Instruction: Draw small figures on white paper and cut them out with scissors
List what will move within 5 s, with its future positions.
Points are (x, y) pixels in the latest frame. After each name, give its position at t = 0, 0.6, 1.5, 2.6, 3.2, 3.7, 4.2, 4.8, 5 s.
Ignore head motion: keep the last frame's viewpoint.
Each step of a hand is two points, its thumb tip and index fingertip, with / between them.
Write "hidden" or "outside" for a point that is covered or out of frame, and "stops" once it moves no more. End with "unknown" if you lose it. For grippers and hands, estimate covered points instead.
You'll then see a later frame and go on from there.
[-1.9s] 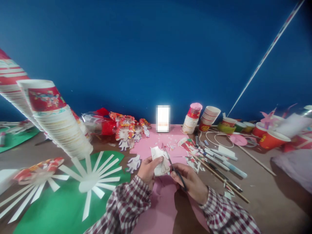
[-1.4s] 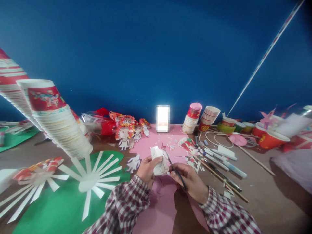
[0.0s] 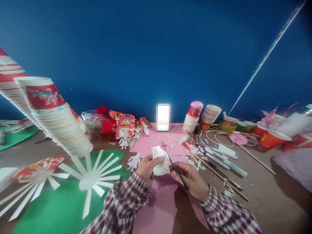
black-handled scissors: (174, 168) (174, 168) (174, 168) (174, 169) (173, 169) (174, 169) (176, 166) (182, 157) (181, 157)
right hand: (171, 173)/(169, 173) (171, 173)/(170, 173) (170, 176)/(170, 176) (170, 177)/(170, 176) (170, 177)/(168, 175) (170, 176)/(169, 175) (172, 170)/(171, 169) (178, 161)/(176, 156) (177, 162)/(175, 158)

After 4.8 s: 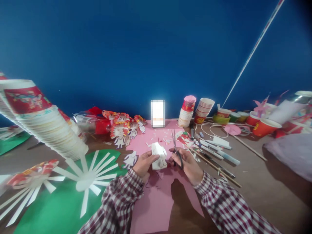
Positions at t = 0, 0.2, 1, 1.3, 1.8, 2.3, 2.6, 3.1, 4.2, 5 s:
white paper with figure drawing: (159, 156) (159, 156) (153, 149) (153, 148) (154, 149) (158, 154) (166, 160) (168, 163) (169, 154) (168, 149)
black-handled scissors: (176, 151) (175, 151) (172, 156) (172, 156) (172, 155) (175, 153) (178, 150) (178, 150) (184, 147) (182, 150)
left hand: (161, 155)/(163, 154) (162, 155)/(162, 153) (155, 151)/(155, 146) (154, 149)/(153, 146) (155, 150)/(155, 146) (160, 153)/(159, 149) (166, 159)/(166, 158) (169, 164)/(170, 162) (168, 158)/(168, 152) (171, 156)/(168, 155)
right hand: (172, 155)/(171, 151) (171, 156)/(170, 152) (167, 161)/(167, 155) (167, 161)/(167, 155) (167, 161)/(167, 155) (170, 157)/(169, 152) (172, 157)/(173, 149) (173, 156)/(173, 150) (177, 152)/(179, 147) (174, 153)/(177, 146)

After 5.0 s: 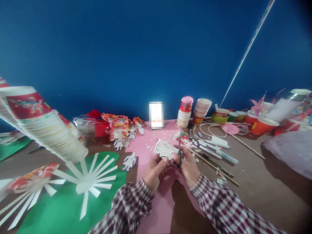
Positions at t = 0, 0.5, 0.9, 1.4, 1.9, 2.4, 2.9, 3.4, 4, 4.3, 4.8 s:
white paper with figure drawing: (166, 150) (158, 153) (148, 151) (146, 146) (147, 147) stops
black-handled scissors: (179, 150) (174, 154) (167, 161) (166, 160) (163, 164) stops
left hand: (168, 157)/(166, 156) (164, 155)/(162, 154) (153, 150)/(151, 151) (151, 149)/(147, 152) (153, 150)/(148, 155) (154, 150)/(150, 155) (154, 151)/(151, 153) stops
right hand: (172, 154)/(174, 146) (166, 159)/(169, 150) (161, 169)/(161, 159) (162, 169)/(160, 161) (161, 175)/(158, 167) (161, 175)/(158, 167) (161, 175)/(159, 169) stops

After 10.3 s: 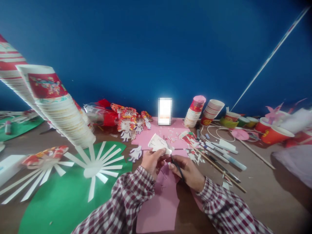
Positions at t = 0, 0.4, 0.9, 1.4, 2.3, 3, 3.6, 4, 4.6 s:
black-handled scissors: (173, 161) (174, 161) (174, 161) (175, 161) (174, 161) (174, 161) (174, 157) (175, 155) (177, 154)
left hand: (166, 148)/(163, 150) (168, 149)/(165, 151) (169, 149)/(164, 153) (169, 149)/(164, 153) (169, 149)/(165, 155) (168, 150)/(166, 155) (167, 148)/(163, 151) (164, 146)/(159, 148) (165, 148)/(161, 146)
right hand: (169, 166)/(166, 163) (169, 165)/(166, 162) (169, 165)/(166, 162) (169, 164)/(166, 162) (168, 164)/(166, 161) (169, 164)/(166, 162) (169, 162)/(168, 159) (170, 163)/(170, 155) (174, 159)/(173, 154)

